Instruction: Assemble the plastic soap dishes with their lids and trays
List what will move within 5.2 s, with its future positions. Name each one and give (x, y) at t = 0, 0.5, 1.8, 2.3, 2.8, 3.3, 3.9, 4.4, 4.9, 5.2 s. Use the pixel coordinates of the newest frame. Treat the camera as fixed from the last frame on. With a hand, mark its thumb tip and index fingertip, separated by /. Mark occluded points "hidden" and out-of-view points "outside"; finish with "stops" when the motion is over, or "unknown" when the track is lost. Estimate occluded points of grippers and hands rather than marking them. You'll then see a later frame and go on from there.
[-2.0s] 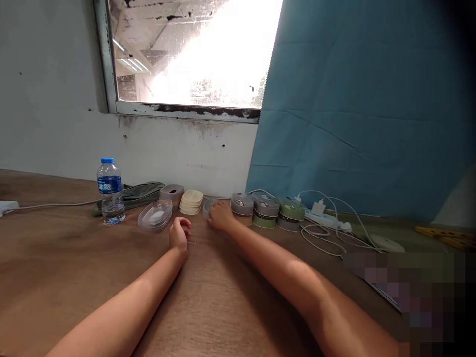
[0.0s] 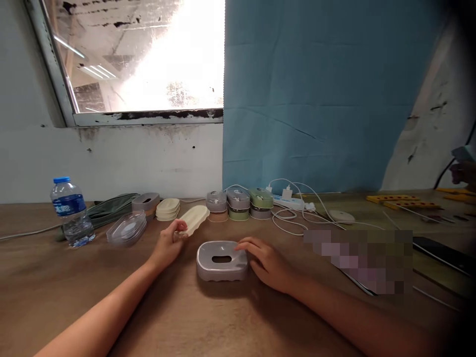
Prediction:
cream soap dish tray: (193, 220) (187, 234) (189, 234) (193, 217) (222, 249) (198, 236) (220, 273) (222, 263) stops
cream soap dish tray: (168, 205) (168, 205) (168, 205) (168, 205) (168, 205) (168, 205) (168, 205) (168, 205) (172, 199) (194, 207)
left hand: (186, 234)/(186, 229) (167, 226)/(178, 235) (173, 235)/(179, 235) (188, 235)/(190, 231) (206, 260)/(212, 258) (191, 243)/(194, 242) (194, 246)/(198, 232) (198, 246)/(206, 244) (174, 206)/(176, 202) (183, 222)/(183, 213)
right hand: (256, 261)/(235, 252) (257, 258)/(246, 257) (257, 250)/(252, 257) (256, 249)/(247, 240) (249, 273)/(235, 241) (248, 290)/(236, 260) (242, 272)/(237, 253) (246, 295)/(233, 267) (246, 291)/(235, 267) (247, 282)/(243, 227)

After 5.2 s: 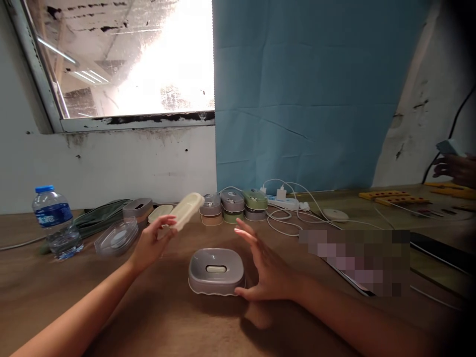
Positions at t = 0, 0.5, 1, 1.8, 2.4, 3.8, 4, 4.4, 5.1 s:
grey soap dish body: (216, 272) (216, 272) (216, 272) (212, 279) (213, 274) (182, 229) (187, 216) stops
clear lid with sticker: (117, 238) (117, 238) (121, 233) (217, 251) (214, 260) (183, 222) (187, 210) stops
cream soap dish tray: (185, 212) (174, 231) (162, 237) (162, 237) (150, 244) (145, 241) (144, 243) (172, 250) (204, 272)
grey soap dish body: (138, 207) (138, 207) (138, 207) (138, 207) (138, 207) (138, 207) (138, 207) (138, 207) (136, 188)
left hand: (174, 228)/(174, 218) (170, 247)/(173, 239) (128, 235)/(126, 230) (198, 227)/(207, 237) (148, 260)/(156, 255) (148, 249)/(155, 241) (149, 252)/(153, 243) (167, 270)/(181, 267) (186, 291)/(199, 291)
right hand: (240, 289)/(235, 232) (239, 289)/(231, 239) (240, 295)/(227, 248) (232, 277)/(215, 247) (230, 289)/(212, 256) (177, 242)/(173, 227) (172, 221)/(173, 213) (142, 214)/(140, 208) (145, 204)/(130, 186)

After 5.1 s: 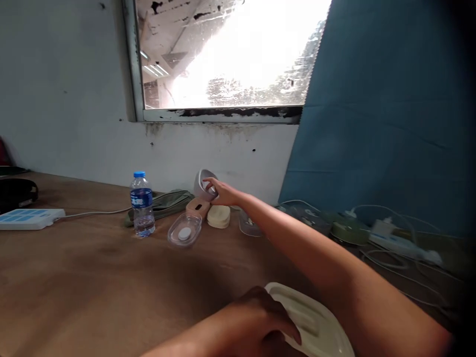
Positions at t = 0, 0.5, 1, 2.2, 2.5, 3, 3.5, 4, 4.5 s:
cream soap dish tray: (309, 322) (320, 342) (326, 330) (329, 331) (329, 331) (331, 332) (328, 332) (325, 327) hidden
grey soap dish body: (206, 185) (312, 294) (329, 334) (332, 343) (332, 343) (333, 342) (328, 339) (323, 333) (259, 227)
clear lid with sticker: (184, 231) (184, 231) (184, 231) (305, 285) (297, 294) (308, 307) (309, 307) (309, 306) (249, 215)
left hand: (284, 338)/(304, 347) (280, 306)/(277, 269) (300, 351)/(301, 323) (297, 261)/(283, 259) (287, 265)/(277, 261) (325, 343)/(300, 278) outside/(309, 281) outside/(314, 291) (261, 240)/(249, 211)
right hand: (215, 204)/(203, 183) (363, 312)/(321, 300) outside/(337, 342) outside/(358, 314) outside/(336, 309) outside/(339, 318) outside/(332, 312) outside/(331, 314) (351, 336)/(328, 304)

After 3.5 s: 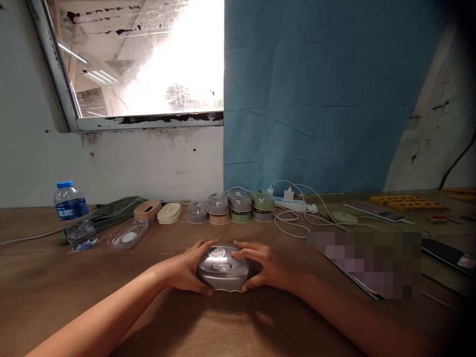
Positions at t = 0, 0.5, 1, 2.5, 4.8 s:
grey soap dish body: (222, 274) (222, 272) (186, 211) (196, 207) (196, 207)
clear lid with sticker: (222, 261) (222, 260) (183, 205) (196, 200) (196, 200)
cream soap dish tray: (170, 211) (170, 211) hidden (165, 197) (219, 268)
pink soap dish body: (147, 210) (147, 210) (147, 210) (147, 210) (212, 272)
left hand: (208, 297)/(217, 240) (208, 294)/(219, 246) (187, 221)/(178, 200) (171, 204)/(168, 203) unknown
right hand: (244, 294)/(232, 257) (243, 291)/(232, 259) (243, 269)/(231, 254) (244, 269)/(232, 255) (241, 292)/(228, 270)

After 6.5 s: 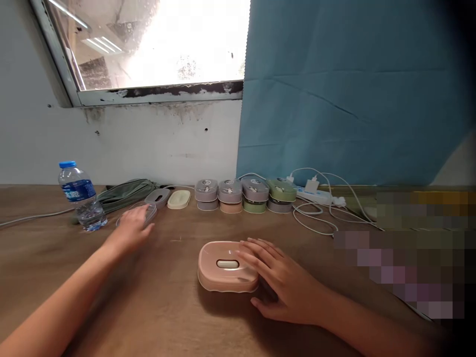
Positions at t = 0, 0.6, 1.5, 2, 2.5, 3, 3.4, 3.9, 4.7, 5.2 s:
cream soap dish tray: (228, 264) (228, 264) (228, 264) (226, 265) (226, 264) (231, 268) (238, 279) (239, 283) (239, 284) hidden
pink soap dish body: (228, 266) (229, 266) (228, 275) (226, 277) (226, 275) (232, 277) (242, 292) (242, 296) (244, 296) (180, 220)
clear lid with sticker: (145, 212) (141, 216) (230, 237) (227, 252) (227, 251) (231, 259) (237, 271) (238, 272) (241, 277) (179, 210)
cream soap dish tray: (178, 199) (178, 199) (178, 199) (178, 199) (178, 199) (178, 201) (152, 251) (140, 265) stops
left hand: (156, 226)/(155, 211) (139, 227)/(138, 226) (206, 214)/(198, 211) (215, 257)/(215, 237) (216, 271)/(219, 242) (185, 216)/(181, 203) (158, 281)/(161, 251) (228, 319)/(234, 261) (229, 335)/(230, 277) (181, 236)/(172, 209)
right hand: (260, 296)/(235, 256) (263, 282)/(246, 253) (251, 264)/(240, 232) (252, 288)/(232, 248) (246, 287)/(231, 245) (255, 300)/(242, 255) (269, 309)/(248, 266) (264, 315)/(246, 265) (268, 322)/(243, 267) (257, 286)/(247, 237)

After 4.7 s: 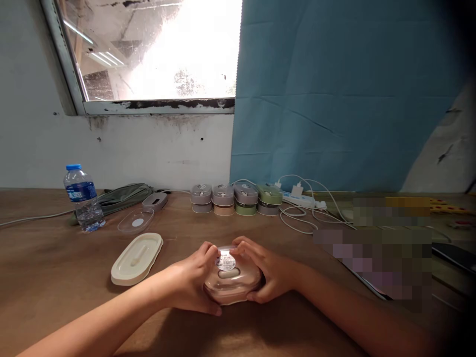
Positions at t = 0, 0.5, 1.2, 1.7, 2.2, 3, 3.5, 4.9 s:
pink soap dish body: (231, 279) (177, 217) (183, 203) stops
clear lid with sticker: (231, 268) (176, 210) (183, 196) stops
cream soap dish tray: (137, 258) (137, 258) (137, 258) (137, 258) (137, 258) (202, 258) (214, 259) (214, 259)
grey soap dish body: (155, 200) (155, 200) (155, 200) (159, 196) (212, 248) (228, 222) (218, 252) (219, 257)
clear lid with sticker: (136, 220) (136, 220) (136, 220) (136, 220) (136, 220) (136, 220) (136, 220) (223, 237)
left hand: (218, 311)/(220, 264) (177, 231)/(169, 208) (190, 206)/(180, 196) (163, 199)/(159, 201) (201, 265)/(207, 261) (188, 279)/(193, 233) (176, 239)/(175, 212) (191, 218)/(197, 212)
right hand: (252, 302)/(232, 257) (244, 273)/(236, 232) (245, 283)/(232, 259) (243, 271)/(235, 255) (246, 267)/(235, 242) (244, 244)/(236, 230) (234, 268)/(223, 256) (238, 258)/(232, 231)

